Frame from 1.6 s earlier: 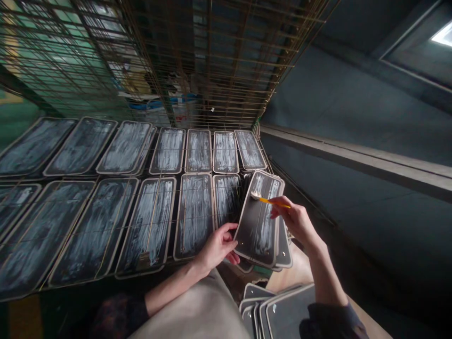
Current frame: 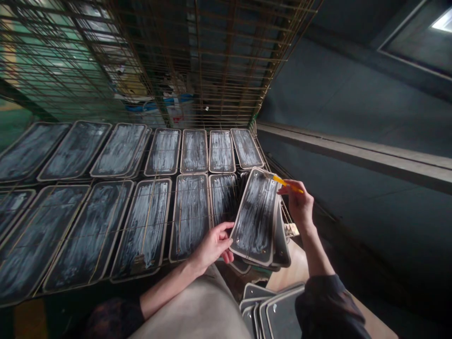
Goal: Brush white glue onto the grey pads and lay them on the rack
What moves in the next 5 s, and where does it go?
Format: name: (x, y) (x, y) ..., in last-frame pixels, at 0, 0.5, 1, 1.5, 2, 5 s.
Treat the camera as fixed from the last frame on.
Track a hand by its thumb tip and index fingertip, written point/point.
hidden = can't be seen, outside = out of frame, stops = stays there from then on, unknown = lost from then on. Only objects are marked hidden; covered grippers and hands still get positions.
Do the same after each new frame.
yellow-handled brush: (285, 184) (280, 202) (269, 230) (291, 210) (294, 258) hidden
grey pad with beige edging: (256, 216) (258, 214) (257, 214) (258, 217) (261, 215) outside
left hand: (237, 239)/(236, 226) (237, 239)/(235, 226) (236, 240)/(235, 226) (237, 238)/(236, 225) (238, 239)/(235, 227) outside
right hand: (289, 187)/(285, 183) (291, 205)/(284, 202) (281, 231)/(274, 228) (306, 212)/(300, 210) (309, 260)/(301, 257) unknown

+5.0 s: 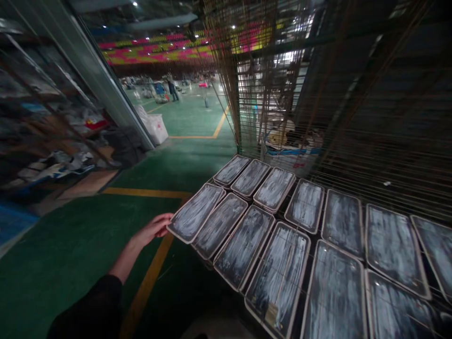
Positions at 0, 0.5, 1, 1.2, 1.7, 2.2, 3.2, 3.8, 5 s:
grey pad with beige edging: (196, 212) (215, 212) (242, 212) stops

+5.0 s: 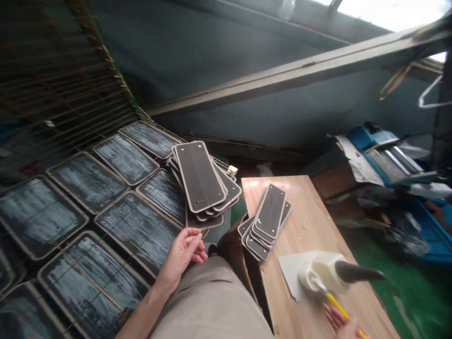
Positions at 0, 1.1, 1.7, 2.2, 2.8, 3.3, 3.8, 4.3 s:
yellow-handled brush: (336, 304) (207, 143) (222, 179) (206, 163) (188, 148) (192, 154) (212, 196) (202, 143)
left hand: (203, 234)/(200, 233) (191, 204)/(192, 213) stops
right hand: (345, 310)/(347, 315) (209, 146)/(205, 142) (227, 177)/(222, 178) (210, 156)/(208, 159) (192, 147)/(189, 148) (196, 153)/(192, 154) (218, 192)/(212, 195) (205, 141)/(203, 140)

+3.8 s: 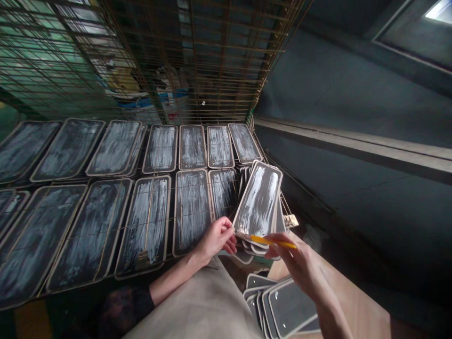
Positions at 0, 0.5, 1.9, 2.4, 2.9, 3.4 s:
yellow-handled brush: (267, 241) (291, 182) (278, 238) (261, 221) (287, 231) (286, 189)
right hand: (276, 244)/(267, 239) (297, 184)/(293, 180) (287, 243)/(278, 234) (269, 226)/(262, 221) (301, 232)/(294, 226) (295, 193)/(290, 190)

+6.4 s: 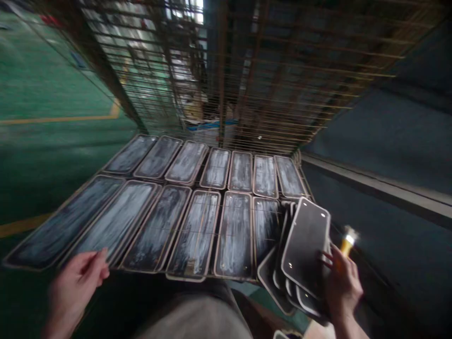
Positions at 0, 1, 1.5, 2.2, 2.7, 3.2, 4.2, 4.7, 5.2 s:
yellow-handled brush: (346, 247) (352, 253) (352, 256) (344, 250) (345, 251) (349, 259) (351, 269) (352, 271) (362, 269)
left hand: (113, 247)/(111, 256) (303, 229)/(290, 226) (299, 224)/(293, 227) (292, 218)/(291, 224) (296, 252)/(289, 252) (284, 257)/(276, 268) (281, 287)/(276, 296) (281, 301)/(277, 296) (278, 309)/(281, 312)
right hand: (332, 260)/(333, 248) (353, 264)/(352, 250) (352, 273)/(351, 257) (338, 269)/(335, 250) (340, 269)/(338, 252) (342, 275)/(342, 259) (344, 285)/(345, 270) (345, 287)/(347, 272) (367, 283)/(366, 269)

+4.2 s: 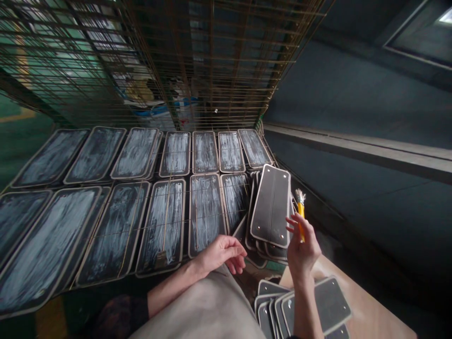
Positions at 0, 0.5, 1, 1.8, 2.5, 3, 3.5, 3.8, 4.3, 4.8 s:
yellow-handled brush: (301, 214) (302, 215) (308, 211) (296, 184) (296, 201) (302, 248) (292, 226) (290, 219) (287, 191) (297, 174)
left hand: (245, 248)/(244, 256) (247, 259)/(246, 256) (246, 266)/(249, 267) (259, 226)/(252, 232) (262, 224)/(252, 229) (262, 227)/(253, 231) (261, 227)/(253, 231) stops
right hand: (296, 229)/(296, 217) (297, 229)/(298, 217) (312, 221)/(312, 210) (295, 188)/(292, 183) (298, 206)/(292, 201) (309, 258)/(299, 249) (302, 220)/(294, 221) (301, 212)/(294, 213) (299, 185)/(293, 187) (303, 175)/(299, 173)

